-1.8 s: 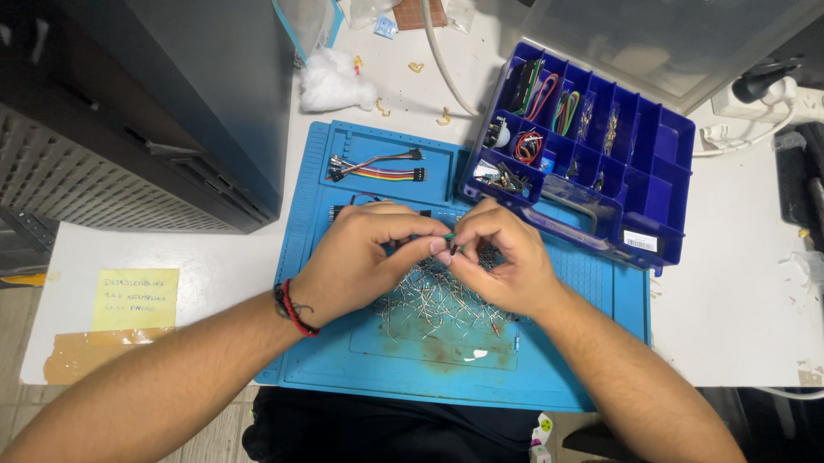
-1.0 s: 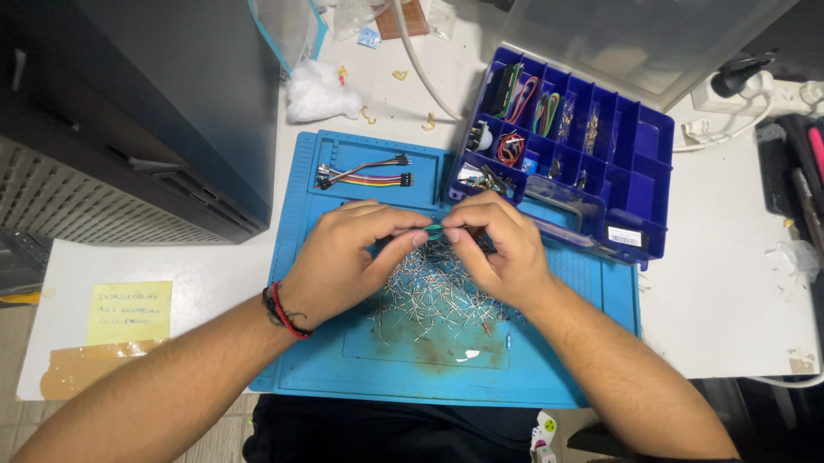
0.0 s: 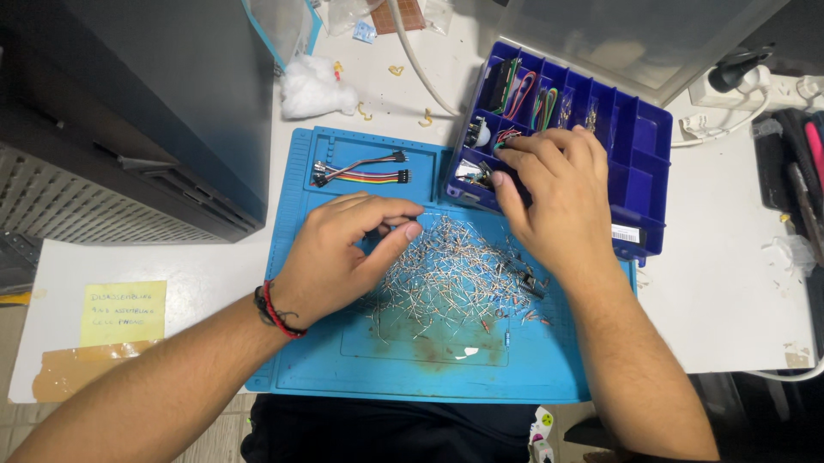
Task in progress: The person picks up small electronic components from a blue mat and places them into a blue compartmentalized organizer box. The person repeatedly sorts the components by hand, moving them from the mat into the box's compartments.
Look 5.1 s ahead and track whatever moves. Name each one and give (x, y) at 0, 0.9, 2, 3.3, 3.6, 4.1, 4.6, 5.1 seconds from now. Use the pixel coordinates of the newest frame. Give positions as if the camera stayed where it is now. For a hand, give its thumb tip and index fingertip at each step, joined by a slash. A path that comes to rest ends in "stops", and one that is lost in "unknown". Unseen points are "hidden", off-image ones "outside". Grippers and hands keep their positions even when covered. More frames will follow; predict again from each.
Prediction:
left hand: (411, 227)/(422, 211) (429, 269)/(433, 251) (435, 257)/(442, 252) (424, 247)/(435, 241) (426, 253)/(439, 248) (430, 254)/(438, 254) (431, 258)/(434, 258) (426, 246)/(437, 244)
right hand: (494, 170)/(498, 156) (502, 182)/(524, 133) (444, 251)/(446, 249) (452, 251)/(459, 240) (446, 248)/(449, 248) (439, 249)/(443, 248) (441, 247)/(443, 247) (461, 240)/(463, 236)

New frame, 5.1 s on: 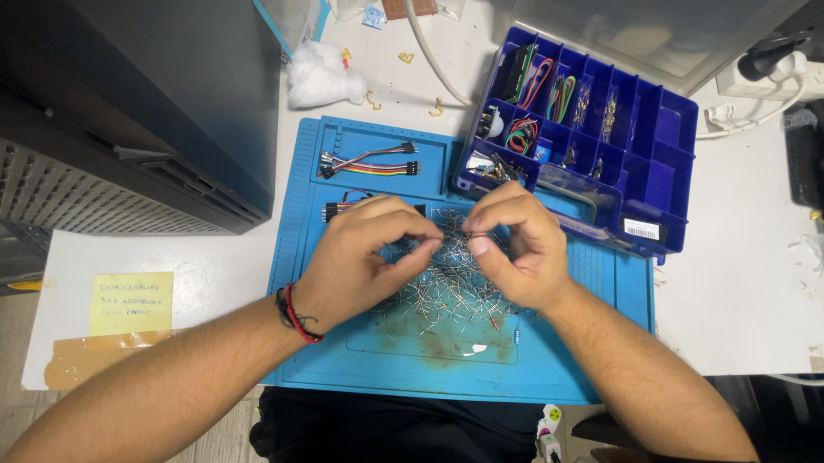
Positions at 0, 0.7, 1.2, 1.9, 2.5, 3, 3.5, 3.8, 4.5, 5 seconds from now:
small resistor with thin leads: (457, 235) (446, 245) (443, 244) (447, 245) (447, 243) (445, 252) (445, 250) stops
left hand: (433, 240)/(444, 239) (433, 247)/(445, 245) (433, 244)/(442, 243) (433, 245)/(443, 244) (431, 242)/(441, 238) (441, 261)/(449, 256) (437, 252)/(439, 251) (437, 251)/(443, 248) (438, 248)/(442, 240) (435, 249)/(438, 241)
right hand: (470, 235)/(471, 230) (448, 244)/(452, 245) (442, 247)/(448, 246) (449, 244)/(450, 246) (446, 246)/(452, 247) (436, 249)/(443, 250) (442, 256)/(449, 247) (451, 247)/(450, 248) (454, 242)/(452, 244) (452, 244)/(454, 240)

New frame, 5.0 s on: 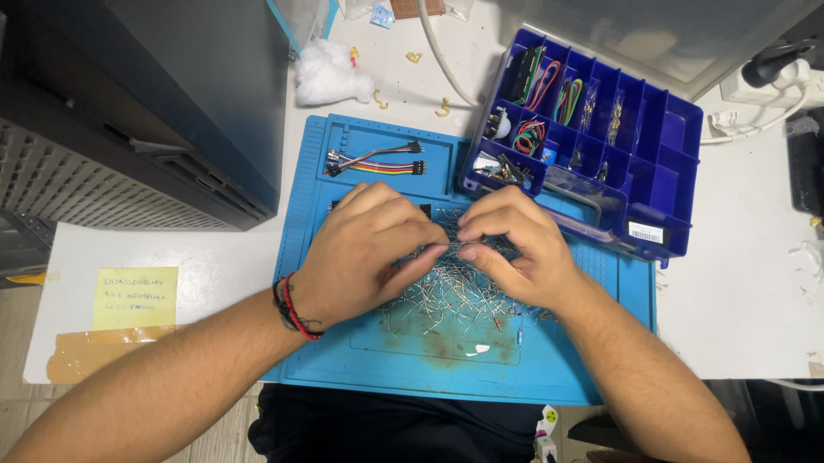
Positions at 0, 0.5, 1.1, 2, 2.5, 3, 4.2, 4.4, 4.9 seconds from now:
small resistor with thin leads: (455, 244) (454, 246) (479, 229) (645, 105) hidden hidden hidden hidden hidden
multicolored ribbon jumper cable with black connectors: (381, 208) (381, 208) (381, 208) (381, 208) (381, 208) (381, 208) (381, 208) (381, 208) (397, 222)
left hand: (442, 248)/(445, 240) (445, 250)/(446, 243) (437, 244)/(442, 236) (442, 238)/(443, 222) (431, 237)/(443, 228) (437, 277)/(450, 243) (408, 225)/(431, 208) (389, 219)/(399, 201) (408, 235)/(413, 224)
right hand: (459, 244)/(461, 239) (461, 243)/(458, 245) (483, 228)/(482, 229) (657, 109)/(655, 111) (688, 117)/(711, 121) (558, 173)/(602, 222) (461, 248)/(467, 240) (461, 250)/(464, 242) (453, 253)/(453, 240)

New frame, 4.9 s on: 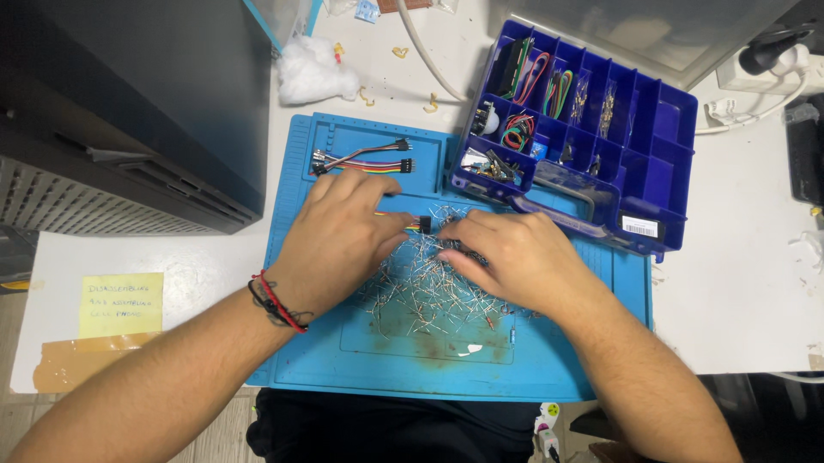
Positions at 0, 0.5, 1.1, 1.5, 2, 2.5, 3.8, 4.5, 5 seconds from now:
small resistor with thin leads: hidden hidden hidden hidden (432, 240) (439, 241) (445, 261) (445, 256) (445, 254)
multicolored ribbon jumper cable with black connectors: (384, 223) (380, 213) (369, 208) stops
left hand: (397, 235)/(402, 224) (398, 239)/(388, 240) (399, 239)/(393, 242) (399, 251)/(388, 251) (418, 244)/(422, 243) (422, 238)/(429, 233) (434, 260)/(444, 249) (433, 256)/(438, 252) (430, 249)/(436, 246)
right hand: (442, 252)/(442, 239) (433, 257)/(433, 227) (432, 257)/(435, 242) (427, 265)/(424, 233) (436, 240)/(467, 256) (449, 240)/(447, 243) (450, 261)/(452, 261) (449, 259)/(452, 250) (455, 247)/(453, 253)

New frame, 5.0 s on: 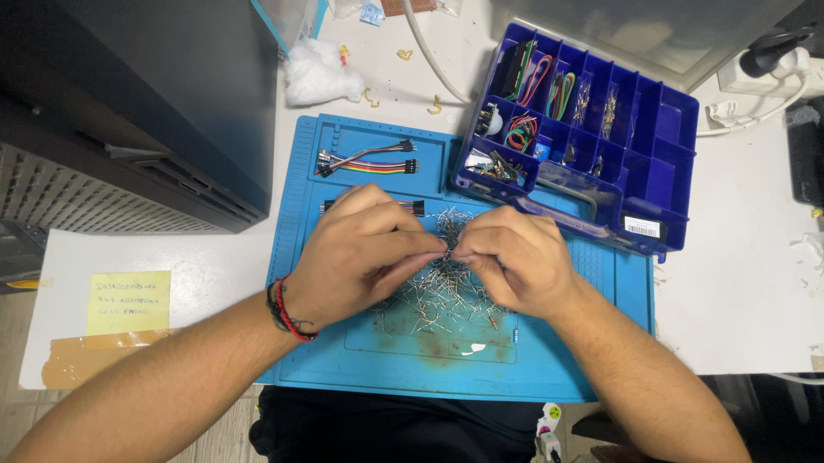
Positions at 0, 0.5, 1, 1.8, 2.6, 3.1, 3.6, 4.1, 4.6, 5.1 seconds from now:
small resistor with thin leads: (449, 253) (449, 242) (448, 256) (603, 115) hidden hidden hidden hidden hidden hidden
small resistor with thin leads: hidden hidden hidden hidden hidden hidden (419, 229) (438, 243) stops
left hand: (434, 248)/(441, 246) (428, 243)/(436, 238) (432, 249)/(446, 250) (432, 239)/(441, 215) (387, 238)/(418, 217) (382, 231)/(409, 232) (411, 230)/(404, 227) (429, 245)/(433, 238) (435, 254)/(439, 245) (431, 247)/(439, 247)
right hand: (459, 246)/(457, 253) (459, 253)/(464, 235) (453, 249)/(452, 254) (602, 124)/(603, 117) (544, 162)/(575, 215) (523, 222)/(568, 251) (458, 253)/(475, 234) (441, 245)/(442, 245) stops

